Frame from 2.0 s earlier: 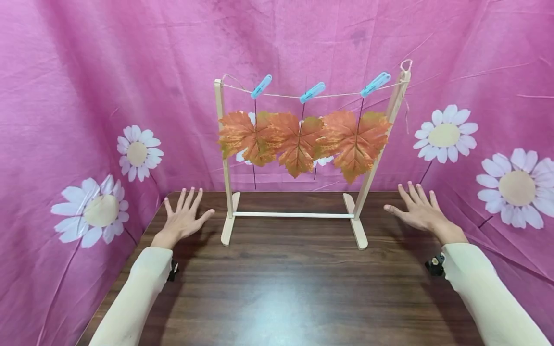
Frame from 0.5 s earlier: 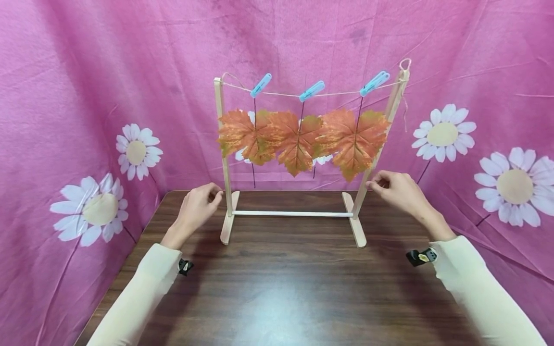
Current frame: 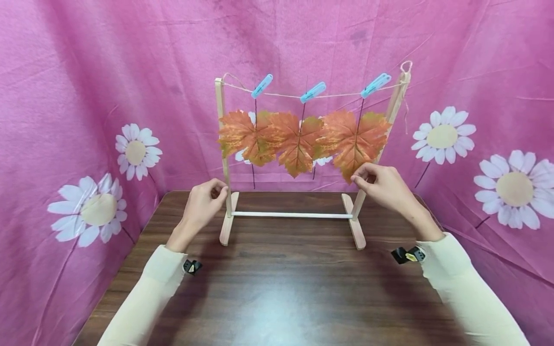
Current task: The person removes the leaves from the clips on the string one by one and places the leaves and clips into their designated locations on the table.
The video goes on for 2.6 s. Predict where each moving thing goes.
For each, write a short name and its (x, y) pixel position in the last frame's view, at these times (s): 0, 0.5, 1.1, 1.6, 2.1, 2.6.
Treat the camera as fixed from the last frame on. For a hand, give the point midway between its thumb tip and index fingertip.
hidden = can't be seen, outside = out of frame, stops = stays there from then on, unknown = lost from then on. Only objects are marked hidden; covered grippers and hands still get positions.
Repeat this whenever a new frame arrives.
left hand: (230, 189) (235, 179) (245, 167) (251, 150) (255, 130) (254, 109)
right hand: (361, 180) (342, 168) (318, 154) (298, 134) (287, 110) (278, 87)

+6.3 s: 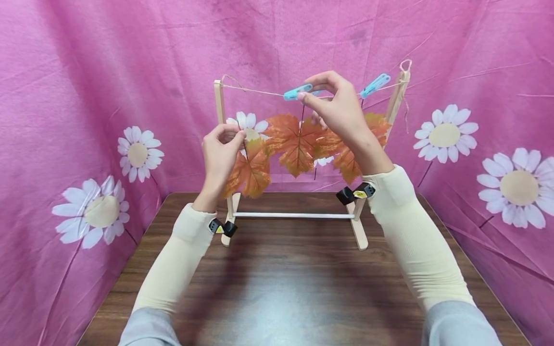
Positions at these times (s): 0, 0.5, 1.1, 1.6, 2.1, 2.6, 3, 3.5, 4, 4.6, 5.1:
orange maple leaf: (248, 169) (252, 180) (257, 191) (262, 201) (266, 215) (270, 225) (274, 233) (277, 241) (281, 245) stops
light blue clothespin: (298, 92) (311, 105) (325, 125) (331, 142) (348, 160) (362, 173) (371, 185) (382, 194) (383, 202) (381, 210) (380, 213)
left hand: (247, 130) (247, 142) (250, 155) (254, 166) (259, 182) (262, 191) (263, 200) (261, 213) (262, 223) (258, 228) (257, 231)
right hand: (307, 87) (318, 101) (333, 120) (343, 142) (359, 163) (374, 177) (384, 190) (394, 199) (394, 207) (392, 214) (391, 218)

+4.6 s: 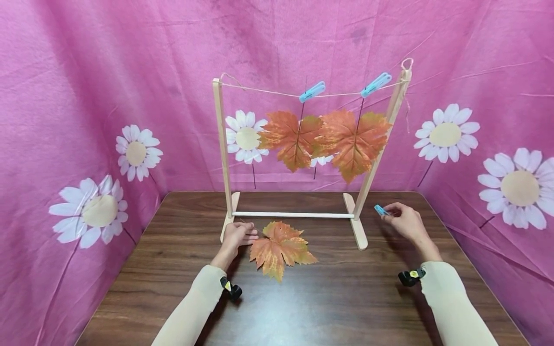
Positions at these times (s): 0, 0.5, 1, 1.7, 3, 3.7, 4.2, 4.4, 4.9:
left hand: (258, 228) (257, 231) (257, 233) (256, 232) (268, 199) (278, 179) (288, 162) (290, 155) (293, 129)
right hand: (392, 214) (391, 217) (391, 218) (391, 211) (378, 179) (364, 159) (344, 143) (338, 135) (327, 105)

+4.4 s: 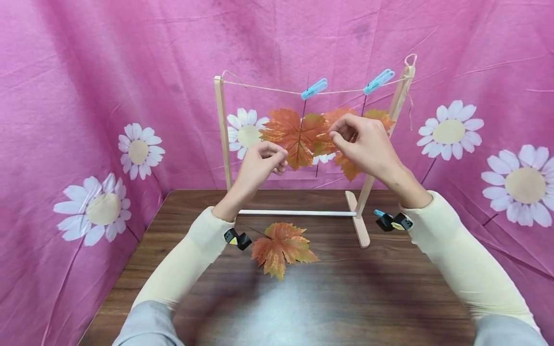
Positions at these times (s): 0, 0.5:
left hand: (292, 153) (295, 127)
right hand: (341, 132) (330, 102)

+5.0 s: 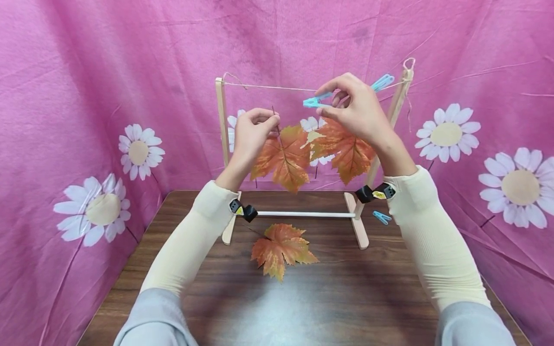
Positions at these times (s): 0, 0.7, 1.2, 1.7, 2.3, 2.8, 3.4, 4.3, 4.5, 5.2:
orange maple leaf: (282, 158) (279, 176) (279, 186) (278, 194) (279, 208) (279, 220) (280, 231) (281, 244) (281, 246) (282, 251)
light blue clothespin: (316, 100) (325, 118) (332, 126) (336, 138) (338, 152) (339, 163) (346, 176) (357, 196) (361, 199) (371, 205)
left hand: (284, 115) (276, 135) (273, 146) (268, 154) (270, 170) (269, 184) (270, 198) (269, 213) (269, 217) (266, 223)
right hand: (323, 100) (335, 117) (341, 127) (345, 137) (348, 153) (349, 164) (354, 179) (368, 199) (371, 202) (381, 208)

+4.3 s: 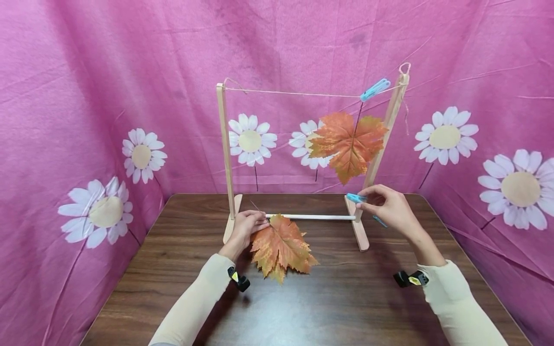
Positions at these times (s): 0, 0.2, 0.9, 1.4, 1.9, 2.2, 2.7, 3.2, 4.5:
light blue clothespin: (356, 198) (360, 201) (370, 207) (375, 211) (377, 218) (376, 223) (376, 227) stops
left hand: (269, 216) (269, 220) (267, 226) (269, 230) (269, 232) (270, 233) (269, 233) (268, 221) (297, 156)
right hand: (367, 201) (370, 204) (381, 211) (386, 215) (389, 221) (388, 227) (387, 231) (389, 218) (381, 138)

